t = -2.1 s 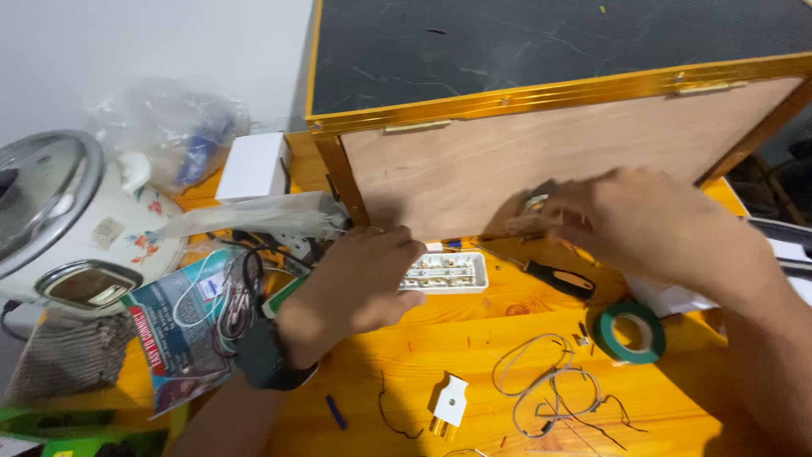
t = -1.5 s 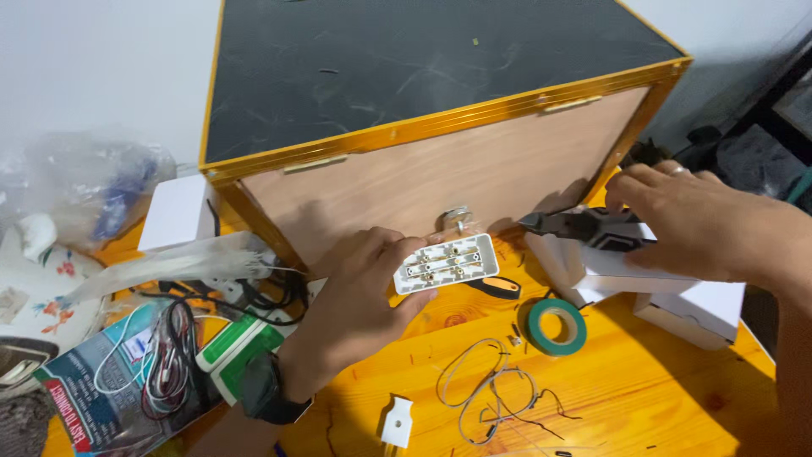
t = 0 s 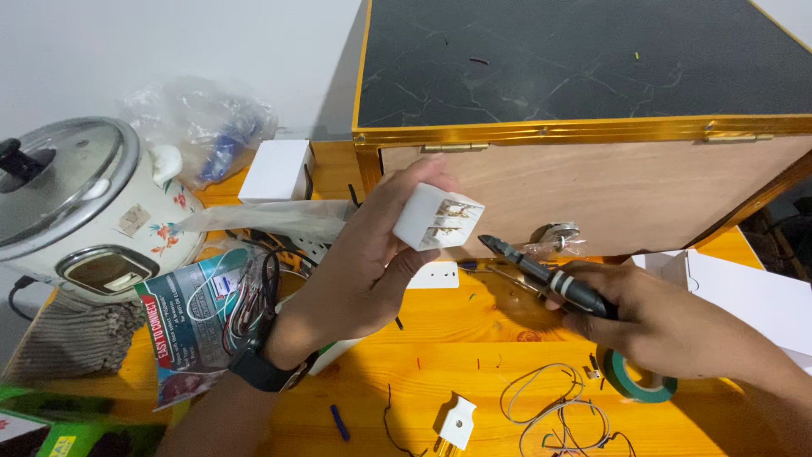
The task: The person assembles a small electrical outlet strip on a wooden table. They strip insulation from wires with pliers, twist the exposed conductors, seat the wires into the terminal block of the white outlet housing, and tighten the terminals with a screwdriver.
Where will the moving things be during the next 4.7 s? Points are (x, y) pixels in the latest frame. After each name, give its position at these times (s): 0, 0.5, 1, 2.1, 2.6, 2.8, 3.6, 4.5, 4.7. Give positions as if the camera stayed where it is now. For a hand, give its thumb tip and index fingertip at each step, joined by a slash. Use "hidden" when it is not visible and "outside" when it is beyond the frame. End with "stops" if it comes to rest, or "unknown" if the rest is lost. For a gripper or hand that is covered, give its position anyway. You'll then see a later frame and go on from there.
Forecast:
white outlet housing with brass terminals: (439, 218) (451, 239) (454, 245) (425, 229) (425, 219) (426, 217) (422, 214) (440, 223) (443, 225)
black and grey wire-stripping pliers: (546, 275) (534, 275) (536, 279) (528, 282) (578, 241) (583, 240) (559, 279) (538, 287) (539, 290)
left hand: (433, 252)/(439, 164) (441, 269)/(473, 181) (436, 274)/(478, 193) (436, 268)/(436, 189) (435, 255)/(432, 174) (434, 253)/(433, 171) (433, 254)/(426, 161) (458, 267)/(442, 160) (459, 267)/(447, 166)
right hand: (566, 327)/(564, 320) (566, 321)/(576, 316) (545, 318)/(564, 311) (537, 331)/(541, 319) (576, 317)/(592, 251) (567, 310)/(589, 249) (565, 316)/(564, 309) (584, 345)/(553, 297) (583, 344)/(551, 290)

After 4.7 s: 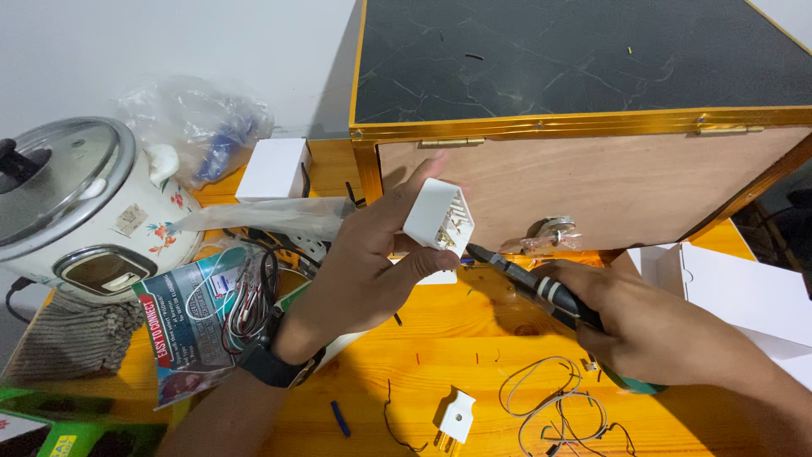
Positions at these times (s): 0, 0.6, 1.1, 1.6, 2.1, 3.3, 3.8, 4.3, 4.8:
white outlet housing with brass terminals: (439, 218) (451, 231) (423, 209) (420, 241) (426, 251) (438, 305) stops
black and grey wire-stripping pliers: (535, 284) (531, 285) (540, 281) (543, 273) (560, 268) (649, 261) (640, 272) (489, 374) (479, 332)
black two-core cable: hidden hidden hidden hidden hidden (370, 275) (374, 273) (370, 276) (362, 258)
left hand: (455, 260)/(442, 159) (470, 278)/(466, 194) (429, 239)/(426, 178) (426, 284)/(421, 210) (425, 270)/(421, 257) (363, 267)/(368, 265) (354, 275)/(361, 264) (345, 264)/(346, 264) (347, 248)/(345, 246)
right hand: (579, 337)/(547, 284) (568, 333)/(564, 321) (580, 324)/(558, 304) (574, 311)/(563, 274) (603, 282)/(608, 266) (697, 303)/(689, 275) (665, 316)/(671, 289) (524, 406)/(509, 377) (500, 362)/(504, 332)

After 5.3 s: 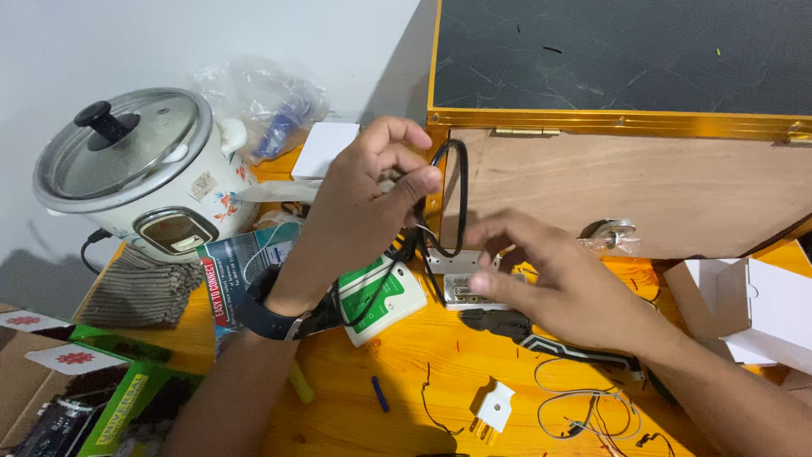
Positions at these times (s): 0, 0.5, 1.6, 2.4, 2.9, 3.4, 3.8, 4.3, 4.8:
black two-core cable: (429, 228) (435, 216) (510, 233) (418, 224) (457, 323) (496, 294) (496, 323) (492, 318) (361, 297)
left hand: (436, 171)/(422, 151) (446, 210)/(474, 188) (496, 250)/(512, 230) (515, 259)/(514, 247) (537, 254)/(523, 220) (521, 252)/(526, 241) (538, 256)/(534, 234) (526, 258)/(519, 245) (521, 260)/(523, 246)
right hand: (471, 286)/(466, 246) (475, 238)/(495, 179) (556, 277)/(542, 265) (539, 264)/(534, 250) (559, 241)/(542, 235) (545, 254)/(529, 234) (550, 254)/(534, 240) (540, 255)/(527, 255) (536, 271)/(527, 269)

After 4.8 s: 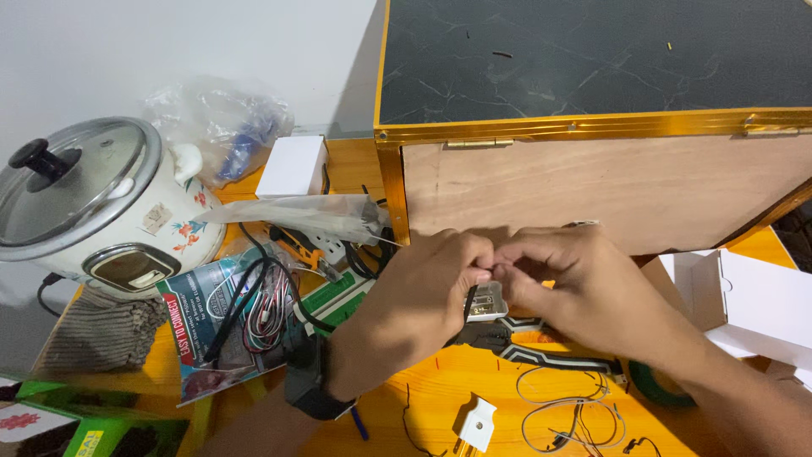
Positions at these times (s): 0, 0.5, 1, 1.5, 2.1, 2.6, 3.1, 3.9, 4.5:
black and grey wire-stripping pliers: (513, 339) (513, 339) (513, 339) (513, 339) (513, 339) (513, 337) (510, 337) (530, 244) (516, 247)
black two-core cable: (324, 326) (324, 322) (439, 352) (431, 290) (422, 345) (397, 345) (414, 300) (307, 330) (264, 343)
left hand: (485, 273)/(486, 258) (468, 299)/(508, 268) (498, 249)/(491, 251) (431, 200)/(451, 210) (450, 243)/(473, 192) (463, 253)/(468, 255) (446, 233)/(456, 228) (479, 264)/(477, 249) (480, 258)/(486, 233)
right hand: (503, 281)/(495, 279) (508, 268)/(489, 276) (517, 249)/(517, 241) (536, 246)/(530, 237) (588, 203)/(574, 201) (569, 363)/(566, 327) (565, 365)/(549, 336) (548, 294)/(519, 273) (552, 309)/(507, 218)

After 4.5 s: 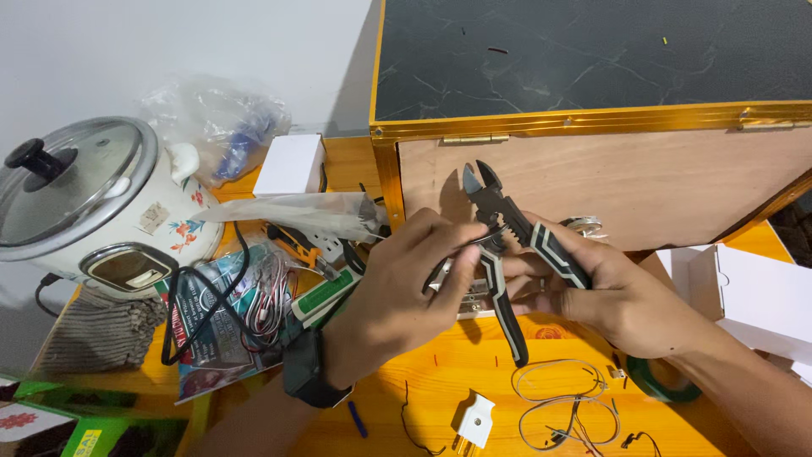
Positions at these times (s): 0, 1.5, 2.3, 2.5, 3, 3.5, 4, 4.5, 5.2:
black and grey wire-stripping pliers: (513, 244) (504, 261) (496, 264) (497, 265) (523, 249) (548, 238) (531, 244) (515, 251) (505, 252)
black two-core cable: (260, 340) (257, 341) (245, 321) (282, 295) (224, 287) (264, 309) (276, 319) (274, 323) (276, 329)
left hand: (476, 255)/(482, 230) (473, 266)/(476, 247) (487, 298)/(470, 269) (467, 281)/(436, 286) (452, 264)/(464, 256) (423, 206)/(458, 231) (477, 251)/(454, 260) (470, 244)/(450, 246) (476, 254)/(460, 250)
right hand: (549, 306)/(504, 216) (519, 307)/(494, 270) (521, 335)/(530, 314) (544, 360)/(518, 336) (552, 342)/(532, 308) (583, 331)/(534, 211) (573, 332)/(514, 230) (553, 319)/(525, 257) (558, 327)/(516, 255)

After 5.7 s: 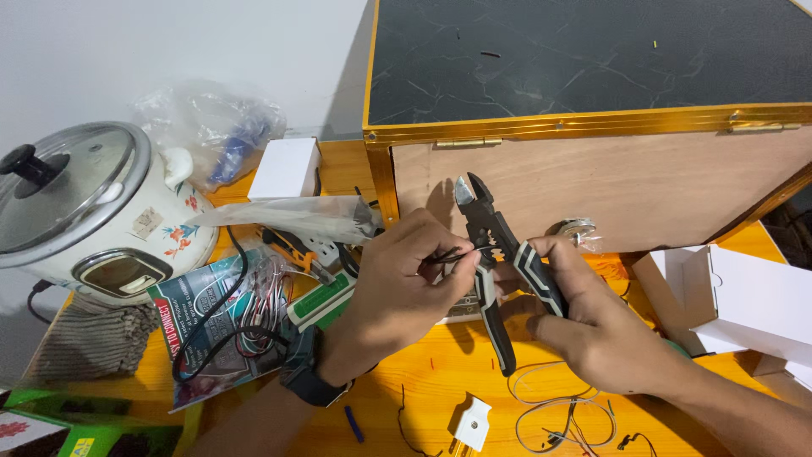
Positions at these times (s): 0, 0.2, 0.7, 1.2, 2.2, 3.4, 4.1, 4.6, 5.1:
black and grey wire-stripping pliers: (502, 261) (499, 262) (502, 262) (508, 278) (510, 354) (503, 354) stops
black two-core cable: (273, 334) (272, 334) (265, 337) (267, 334) (360, 394) (367, 431) (367, 432) (365, 434) (374, 428)
short thin wire: hidden hidden hidden hidden hidden (472, 257) (477, 257) (478, 259) (496, 267)
left hand: (475, 259)/(464, 253) (476, 263)/(465, 255) (492, 297)/(463, 256) (468, 289)/(461, 283) (472, 278)/(462, 268) (450, 278)/(440, 275) (463, 274)/(459, 276) (464, 277)/(461, 278) (475, 280)/(479, 281)
right hand: (542, 326)/(513, 265) (540, 325)/(508, 264) (541, 323)/(517, 266) (552, 368)/(485, 291) (553, 385)/(553, 352) (492, 290)/(477, 263) (494, 291)/(481, 272) (490, 288)/(482, 272) (510, 273)/(508, 262)

